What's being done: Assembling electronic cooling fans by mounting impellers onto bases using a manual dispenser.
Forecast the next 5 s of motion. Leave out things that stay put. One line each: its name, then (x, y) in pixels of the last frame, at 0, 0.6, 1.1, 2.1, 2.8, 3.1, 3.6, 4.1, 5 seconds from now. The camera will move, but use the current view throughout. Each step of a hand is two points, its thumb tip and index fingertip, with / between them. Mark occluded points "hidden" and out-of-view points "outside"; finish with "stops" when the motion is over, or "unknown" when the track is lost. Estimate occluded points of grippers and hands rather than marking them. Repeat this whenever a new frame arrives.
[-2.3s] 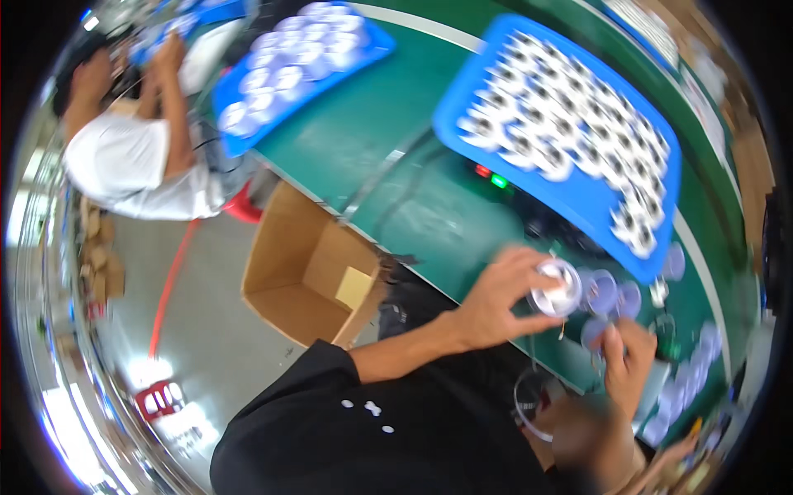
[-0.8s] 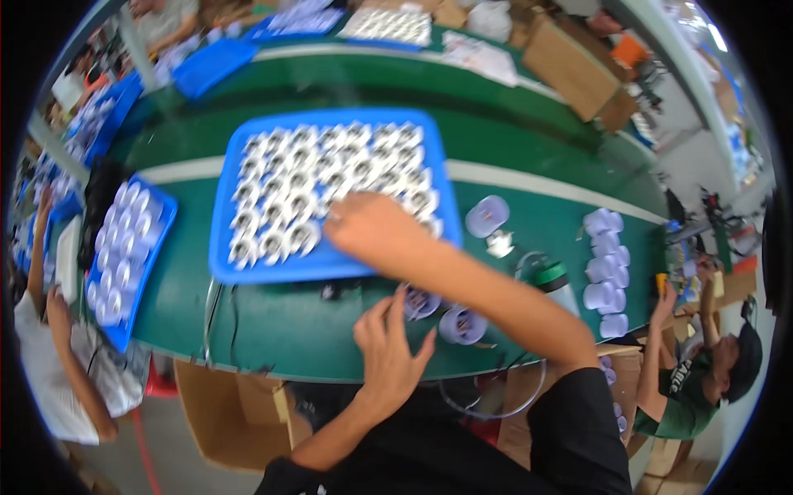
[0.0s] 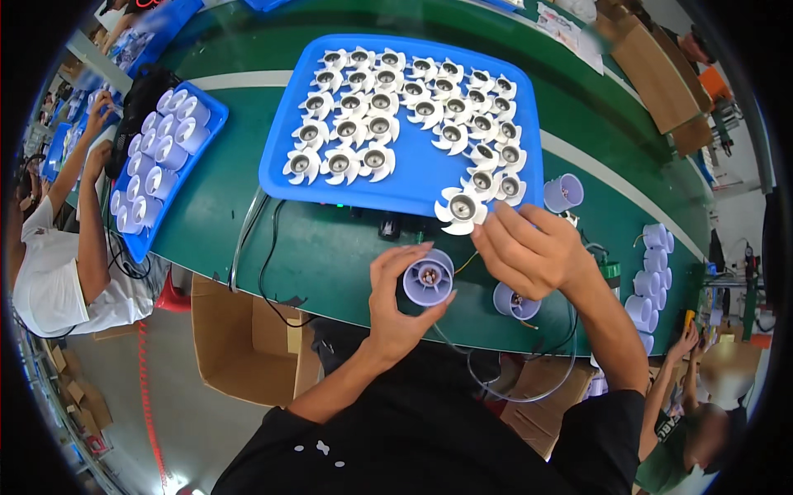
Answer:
purple fan housing: (428, 280) (439, 282) (435, 276) (141, 236) stops
purple fan housing: (515, 301) (515, 301) (515, 301) (515, 301) (524, 303) (473, 299) (447, 284) (454, 286) (466, 290)
white fan impeller: (461, 210) (439, 281) (436, 274) (138, 235) (130, 232) stops
white fan impeller: (451, 136) (451, 136) (451, 136) (451, 136) (451, 136) (451, 136) (447, 146) (443, 157) (465, 288)
left hand: (449, 297)/(426, 255) (450, 301)/(438, 253) (449, 297)/(431, 247) (142, 237)/(117, 232) (518, 324)/(508, 275) (477, 319)/(467, 275) (458, 303)/(442, 256) (463, 304)/(447, 255) (468, 310)/(462, 263)
right hand: (490, 237)/(484, 226) (459, 273)/(464, 269) (471, 300)/(489, 310) (486, 330)/(485, 341) (581, 236)/(562, 261) (474, 175)/(478, 171) (449, 164)/(447, 157) (469, 190)/(463, 180) (483, 279)/(489, 272)

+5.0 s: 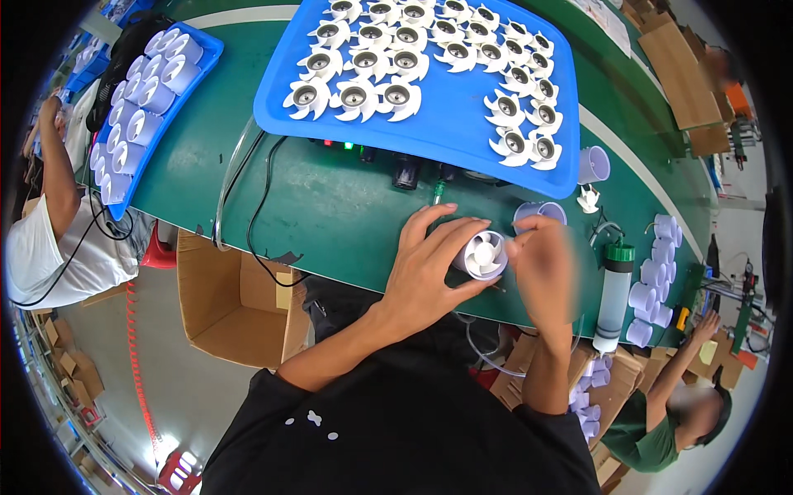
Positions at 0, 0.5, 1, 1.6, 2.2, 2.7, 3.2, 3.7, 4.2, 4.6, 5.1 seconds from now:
purple fan housing: (482, 255) (487, 261) (468, 262) (138, 134) (151, 116) (145, 125) stops
purple fan housing: (540, 215) (540, 215) (540, 215) (540, 215) (540, 215) (540, 215) (489, 257) (474, 244) (480, 247) (472, 244) (472, 249)
white fan impeller: (483, 254) (489, 259) (463, 263) (133, 134) (148, 113) (137, 122) stops
white fan impeller: (456, 54) (456, 54) (456, 54) (456, 54) (456, 54) (456, 54) (456, 54) (443, 54) (469, 104) (495, 164) (474, 247)
left hand: (482, 277)/(482, 225) (483, 281)/(488, 231) (473, 292)/(465, 264) (152, 133)/(119, 137) (162, 116)/(134, 116) (323, 199)/(321, 187) (481, 272)/(489, 225) (476, 264)/(474, 216) (482, 266)/(480, 218) (474, 264)/(470, 217) (470, 268)/(473, 219)
right hand: (504, 246)/(510, 238) (496, 263)/(508, 275) (548, 272)/(531, 296) (516, 259)/(507, 284) (512, 268)/(502, 287) (546, 266)/(538, 261) (567, 217)/(552, 211) (449, 78)/(447, 73) (473, 92)/(473, 90) (508, 208)/(506, 188) (488, 248)/(491, 244)

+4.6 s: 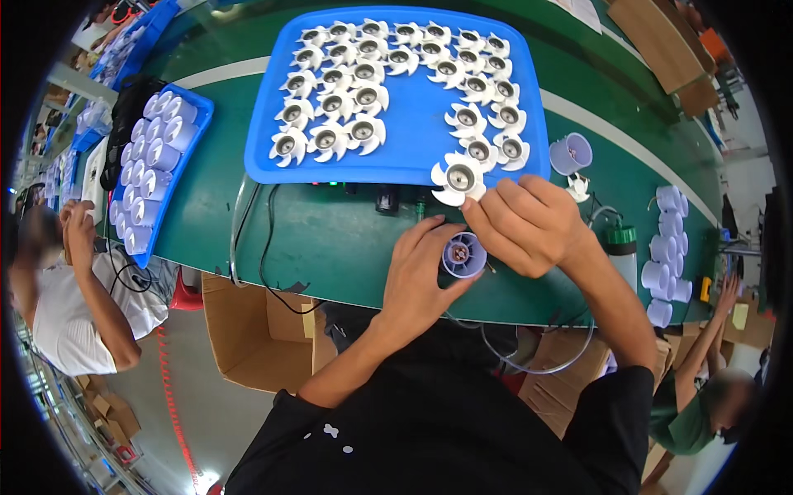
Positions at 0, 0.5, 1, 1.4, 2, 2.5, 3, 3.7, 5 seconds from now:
purple fan housing: (463, 255) (464, 260) (471, 260) (475, 265) (135, 262) hidden hidden hidden hidden
white fan impeller: (458, 179) (464, 258) (470, 258) (465, 265) (134, 263) hidden hidden hidden hidden
left hand: (471, 273)/(459, 230) (469, 278)/(462, 232) (471, 279)/(468, 231) (475, 287)/(466, 261) (148, 251)/(126, 257) (148, 234)/(135, 230) (360, 254)/(363, 242) (390, 253)/(392, 242) (397, 258)/(403, 246)
right hand: (485, 216)/(476, 199) (479, 256)/(483, 252) (487, 256)/(501, 275) (524, 255)/(520, 279) (515, 238)/(509, 261) (496, 250)/(498, 268) (669, 305)/(675, 297) (651, 290)/(659, 289) (647, 272)/(662, 258)

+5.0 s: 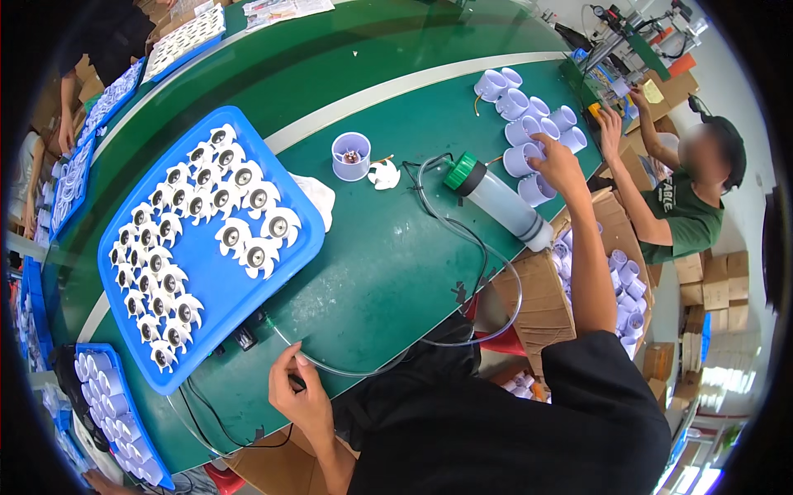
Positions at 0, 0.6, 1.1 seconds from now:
purple fan housing: (520, 131) (503, 127) (487, 113)
right hand: (530, 161)/(533, 137) (527, 160)/(516, 138) (509, 137)/(496, 112)

